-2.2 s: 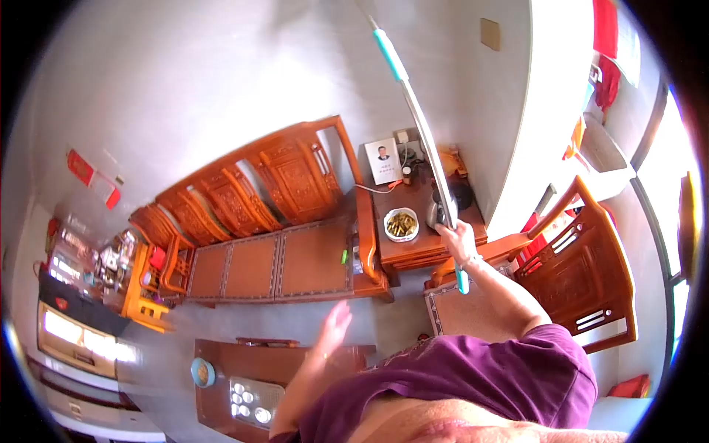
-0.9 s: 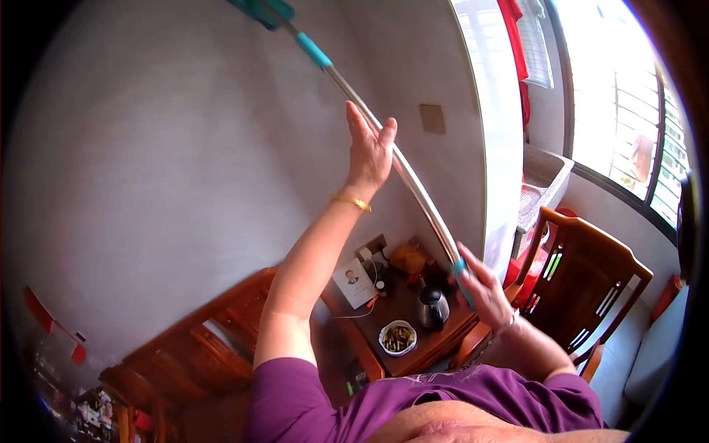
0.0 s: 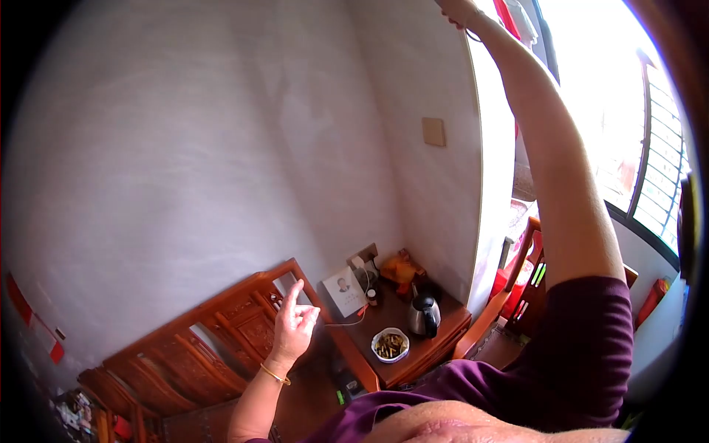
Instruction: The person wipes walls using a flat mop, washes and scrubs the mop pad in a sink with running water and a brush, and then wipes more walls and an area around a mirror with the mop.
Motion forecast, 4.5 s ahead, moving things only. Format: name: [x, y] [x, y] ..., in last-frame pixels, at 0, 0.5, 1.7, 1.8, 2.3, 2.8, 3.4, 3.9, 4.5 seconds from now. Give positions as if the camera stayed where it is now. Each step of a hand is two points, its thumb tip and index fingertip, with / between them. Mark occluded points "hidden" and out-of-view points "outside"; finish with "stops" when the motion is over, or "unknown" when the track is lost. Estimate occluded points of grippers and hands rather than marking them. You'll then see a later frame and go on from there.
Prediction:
teal flat mop with metal handle: [412, 67] [434, 73] [432, 255] [436, 261] [453, 271] [416, 290] [308, 318] [290, 322] [299, 237]
left hand: [314, 312]/[303, 284] [343, 292]/[334, 264] [453, 270]/[437, 264] [456, 275]/[443, 270] [471, 286]/[464, 284] [442, 303]/[432, 298] [334, 321]/[333, 322] [323, 323]/[322, 323] [311, 225]/[297, 217]
right hand: outside [481, 150]/[477, 134] [508, 393]/[508, 382] [511, 396]/[511, 384] [535, 392]/[536, 377] [530, 397]/[529, 381] [484, 375]/[476, 358] [469, 375]/[466, 358] [460, 351]/[466, 348]

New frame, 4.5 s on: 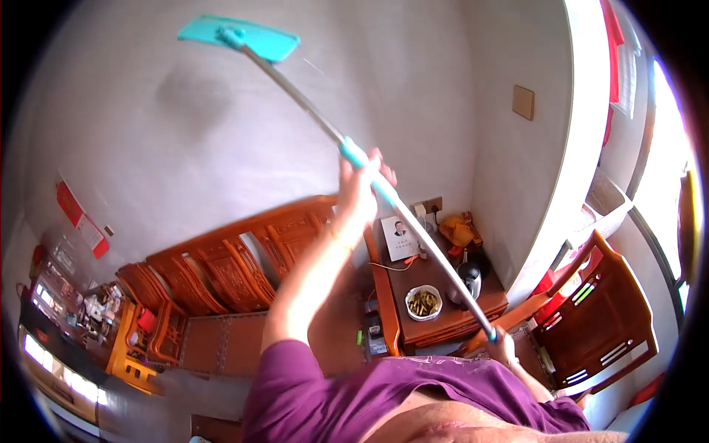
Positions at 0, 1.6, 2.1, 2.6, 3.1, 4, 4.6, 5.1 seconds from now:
teal flat mop with metal handle: [366, 168] [286, 97] [313, 215] [386, 184] [276, 123] [459, 239] [234, 204] [269, 224]
left hand: [378, 158]/[367, 147] [229, 56]/[203, 46] [335, 220]/[305, 214] [415, 204]/[381, 184] [236, 80]/[223, 75] [478, 258]/[448, 235] [246, 207]/[225, 210] [284, 229]/[261, 233]
right hand: [483, 337]/[490, 336] [334, 138]/[346, 147] [474, 314]/[477, 307] [510, 342]/[515, 341] [387, 256]/[392, 232] [550, 389]/[554, 382] [399, 251]/[398, 234] [448, 265]/[439, 244]

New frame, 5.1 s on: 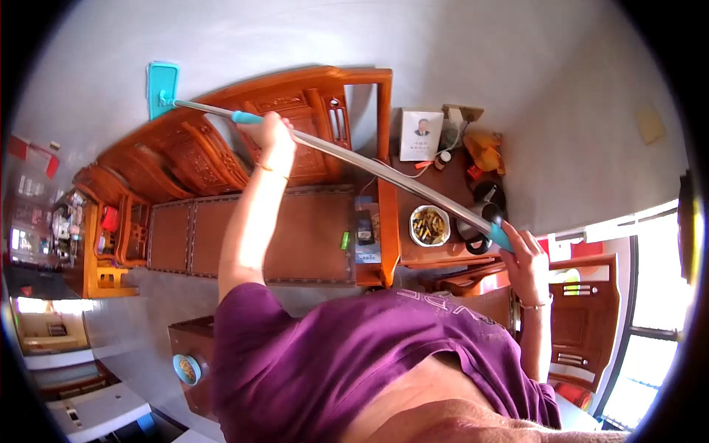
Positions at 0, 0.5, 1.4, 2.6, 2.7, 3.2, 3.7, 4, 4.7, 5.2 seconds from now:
teal flat mop with metal handle: [253, 120] [397, 162] [486, 313] [480, 312] [496, 313] [499, 315] [477, 318] [477, 319] [550, 330] [611, 298]
left hand: [274, 117]/[238, 120] [430, 179]/[382, 156] [540, 223]/[541, 222] [507, 227]/[511, 193] [475, 193]/[490, 185] [510, 172]/[516, 162] [469, 196]/[448, 159] [469, 198]/[449, 163] [600, 289]/[605, 272] [675, 236]/[675, 251]
right hand: [507, 252]/[508, 223] [545, 341]/[553, 325] [460, 398]/[466, 398] [468, 351]/[471, 349] [470, 353]/[473, 349] [467, 356]/[464, 351] [459, 345]/[458, 343] [459, 346]/[458, 343] [506, 365]/[530, 353] [449, 411]/[456, 404]

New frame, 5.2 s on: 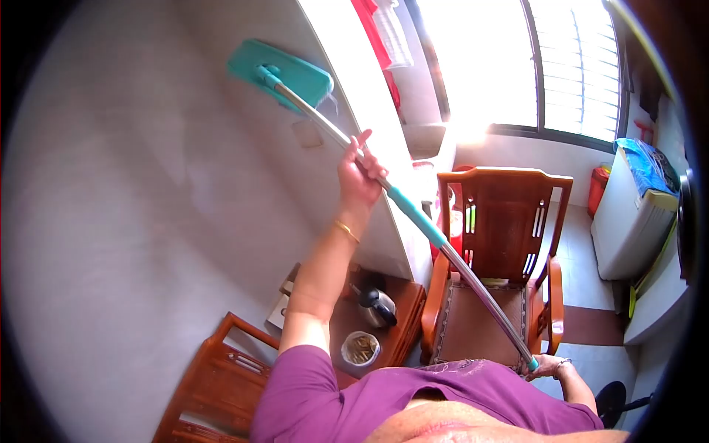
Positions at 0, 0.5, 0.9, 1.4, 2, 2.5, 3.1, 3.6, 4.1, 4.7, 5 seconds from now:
teal flat mop with metal handle: [415, 214] [402, 195] [315, 12] [331, 1] [328, 105] [328, 179] [364, 232] [480, 302] [426, 276] [455, 303] [481, 319]
left hand: [350, 140]/[369, 133] [368, 127]/[350, 125] [436, 125]/[382, 71] outside [300, 72]/[268, 74] [348, 186]/[317, 183] [386, 235]/[356, 233] [449, 254]/[440, 253] [399, 250]/[396, 251] [436, 293]/[438, 291] [458, 297]/[458, 298]
right hand: [524, 381]/[523, 371] [514, 383]/[515, 381] [473, 278]/[473, 240] [356, 43]/[349, 12] [476, 262]/[475, 229] [486, 348]/[484, 323] [498, 360]/[500, 353] [582, 393]/[586, 389] [565, 356]/[571, 351] [597, 366]/[603, 359] [617, 397]/[623, 392]

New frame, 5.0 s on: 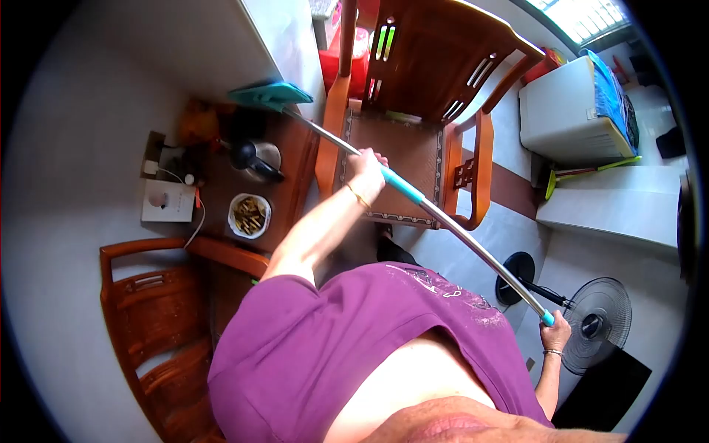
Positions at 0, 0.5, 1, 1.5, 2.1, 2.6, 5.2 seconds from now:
teal flat mop with metal handle: [401, 185] [429, 233] [446, 236] [424, 209] [403, 191] [412, 140] [319, 67]
left hand: [368, 150]/[367, 150] [413, 188]/[415, 192] [447, 197]/[447, 197] [415, 162]/[413, 165] [386, 154]/[386, 158] [392, 117]/[395, 123] [345, 48]/[353, 41]
right hand: [546, 319]/[552, 318] [508, 353]/[513, 347] [483, 378]/[483, 366] [492, 359]/[501, 350] [491, 365]/[500, 360] [554, 326]/[559, 321] outside

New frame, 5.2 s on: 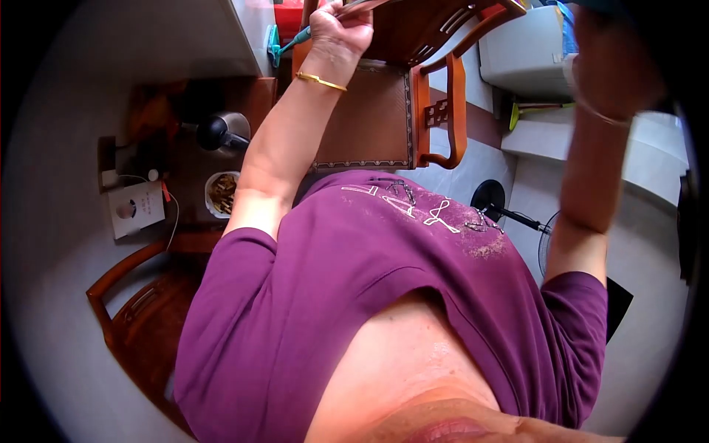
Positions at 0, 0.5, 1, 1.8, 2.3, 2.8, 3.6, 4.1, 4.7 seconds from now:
teal flat mop with metal handle: [316, 27] [311, 44] [305, 54] [291, 86] [343, 78] [464, 86] [514, 195] [545, 206] [524, 176]
left hand: [327, 3]/outside [300, 35]/[301, 34] [342, 31]/[347, 28] [289, 69]/[303, 71] [311, 63]/[328, 71] [433, 66]/[442, 75] [579, 192]/[585, 193] [569, 176]/[564, 174] [534, 145]/[530, 146]
right hand: [577, 6]/outside [311, 16]/[315, 9] unknown

